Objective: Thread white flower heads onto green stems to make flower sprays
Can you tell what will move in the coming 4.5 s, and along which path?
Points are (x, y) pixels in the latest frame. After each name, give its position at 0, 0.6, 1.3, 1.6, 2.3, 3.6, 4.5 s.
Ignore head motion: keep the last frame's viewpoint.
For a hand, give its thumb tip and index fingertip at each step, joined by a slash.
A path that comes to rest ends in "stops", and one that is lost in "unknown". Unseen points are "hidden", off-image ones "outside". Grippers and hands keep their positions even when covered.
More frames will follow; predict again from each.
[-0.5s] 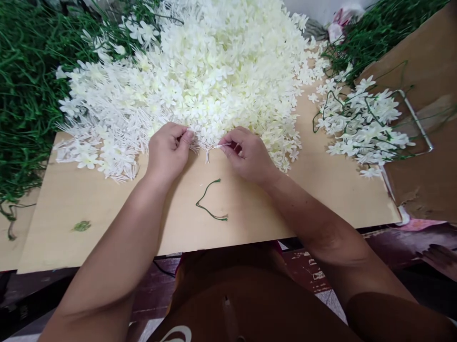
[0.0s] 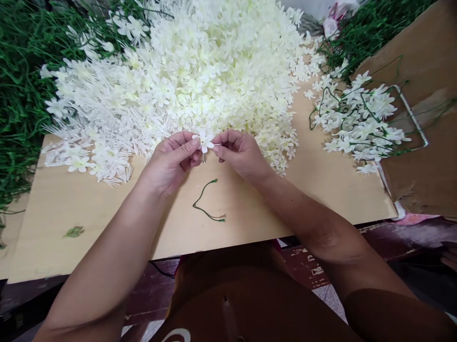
green forked stem: (194, 205) (194, 205) (194, 205) (194, 205) (188, 205) (185, 185) (194, 184)
white flower head: (206, 141) (211, 146) (211, 145) (210, 146) (214, 162) (212, 157) (212, 153)
white plastic stamen: (214, 145) (213, 142) (213, 138) (216, 148) hidden (219, 153) (222, 150)
left hand: (209, 138)/(198, 143) (208, 146)/(198, 141) (212, 144)/(206, 145) (212, 142)/(204, 145) (209, 178)/(209, 180) (208, 159)/(204, 157) (210, 155)/(205, 167)
right hand: (205, 148)/(212, 146) (203, 153)/(214, 148) (206, 146)/(213, 138) (200, 151)/(210, 145) (209, 169)/(217, 161) (203, 163)/(214, 157) (206, 157)/(217, 152)

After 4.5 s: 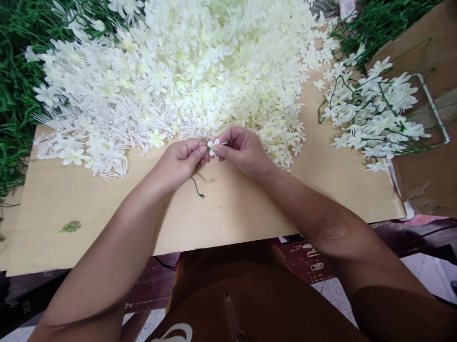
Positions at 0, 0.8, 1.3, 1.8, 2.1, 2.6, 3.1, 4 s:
green forked stem: (193, 180) (185, 187) (188, 188) (180, 183) (182, 186) (192, 183) (194, 178) hidden
white flower head: (213, 147) (214, 150) (209, 154) (214, 146) (215, 147) (215, 149) (225, 141) hidden
left hand: (210, 149)/(205, 162) (215, 151)/(204, 165) (219, 153)/(202, 167) (219, 145)/(204, 162) (225, 146)/(203, 165) (221, 147)/(204, 165) (217, 141)/(210, 153) (224, 168)/(228, 174)
right hand: (206, 152)/(218, 146) (206, 156)/(221, 152) (203, 164)/(218, 155) (209, 156)/(215, 148) (210, 155)/(219, 147) (208, 156)/(220, 148) (224, 144)/(234, 139) (165, 140)/(151, 145)

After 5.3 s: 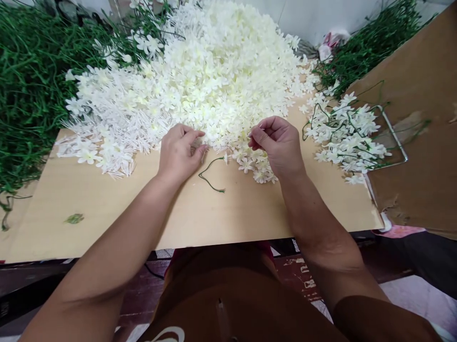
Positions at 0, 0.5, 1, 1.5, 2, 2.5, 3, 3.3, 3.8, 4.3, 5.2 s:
green forked stem: (200, 175) (200, 175) (200, 175) (200, 175) (200, 175) (200, 175) (200, 175) (200, 175) (200, 175) (200, 175) (179, 132)
white flower head: hidden hidden (196, 142) (213, 146) (212, 145) (212, 148) (214, 147) (214, 148) (216, 150) (216, 152) (224, 156)
white plastic stamen: (251, 137) (232, 149) (220, 151) hidden hidden hidden hidden hidden (222, 152) (224, 150) (227, 151)
left hand: (204, 146)/(204, 138) (195, 141)/(196, 139) (196, 139)/(196, 140) (215, 144)/(205, 143) (217, 145)/(209, 142) (218, 149)/(213, 143) (220, 148)/(211, 146) (224, 148)/(211, 147) (223, 147)/(211, 146) (223, 149)/(214, 150) (178, 138)/(177, 137)
right hand: (245, 123)/(259, 131) (225, 140)/(239, 145) (217, 150)/(226, 150) (217, 146)/(224, 146) (217, 148)/(223, 149) (221, 148)/(220, 151) (219, 147)/(219, 152) (218, 149)/(219, 154) (217, 152)/(222, 154) (212, 154)/(220, 150) (222, 160)/(228, 156)

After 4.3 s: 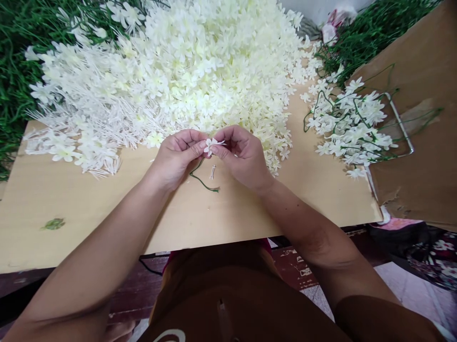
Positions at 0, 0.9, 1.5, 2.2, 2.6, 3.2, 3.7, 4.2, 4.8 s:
green forked stem: (191, 174) (167, 122) (190, 178) (192, 180) (190, 183) (186, 185) (190, 181) (185, 184) (181, 186)
white flower head: hidden hidden (206, 193) (205, 201) (203, 200) (198, 201) (211, 198) (193, 203) (186, 202)
white flower head: (211, 146) (220, 151) (218, 150) (213, 154) (212, 156) (209, 160) (211, 155) stops
white plastic stamen: (220, 143) (224, 144) (226, 145) (221, 151) (219, 151) (215, 156) (218, 150) stops
left hand: (219, 142)/(209, 143) (166, 129)/(165, 128) (204, 152)/(201, 155) (213, 159)/(203, 162) (210, 160)/(202, 163) (209, 162)/(201, 165) (215, 156)/(203, 164) (218, 153)/(200, 169) (219, 152)/(201, 167)
right hand: (206, 148)/(215, 143) (218, 155)/(224, 150) (217, 151)/(225, 148) (207, 162)/(221, 155) (204, 161)/(218, 154) (199, 164)/(217, 159) (204, 159)/(217, 153) (206, 161)/(217, 154) (202, 163)/(218, 155)

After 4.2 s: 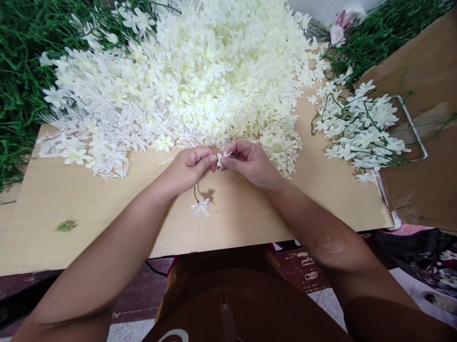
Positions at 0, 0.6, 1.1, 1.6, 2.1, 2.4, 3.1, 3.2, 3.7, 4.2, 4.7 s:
white flower head: hidden hidden hidden hidden hidden hidden (168, 147) (169, 145) (195, 149) stops
left hand: (228, 157)/(209, 173) (228, 157)/(210, 171) (231, 161)/(216, 173) (228, 169)/(229, 176) (216, 218)/(218, 224) (205, 177)/(206, 180) (166, 144)/(166, 141) (167, 148)/(168, 143) (194, 148)/(189, 146) (201, 143)/(189, 145) (202, 143)/(195, 143)

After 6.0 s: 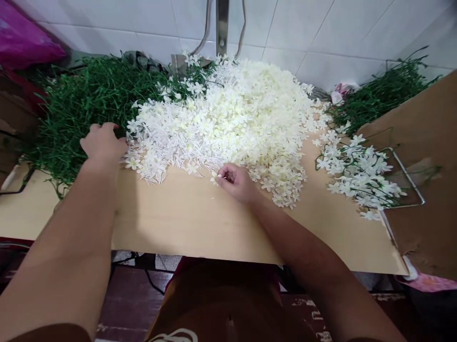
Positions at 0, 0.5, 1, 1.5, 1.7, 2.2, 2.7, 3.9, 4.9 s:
white flower head: (215, 177) (216, 177) (236, 169) (230, 172) (218, 190) (216, 189) (224, 172) (222, 175) (222, 178)
green forked stem: hidden hidden (216, 177) (228, 164) (220, 163) (214, 170) (201, 194) (197, 205) (199, 207)
right hand: (214, 180)/(221, 178) (212, 179)/(221, 178) (238, 170)/(240, 168) (228, 179)/(234, 176) (219, 191)/(227, 190) (215, 194)/(224, 191) (223, 172)/(228, 174) (217, 178)/(224, 181) (217, 181)/(227, 184)

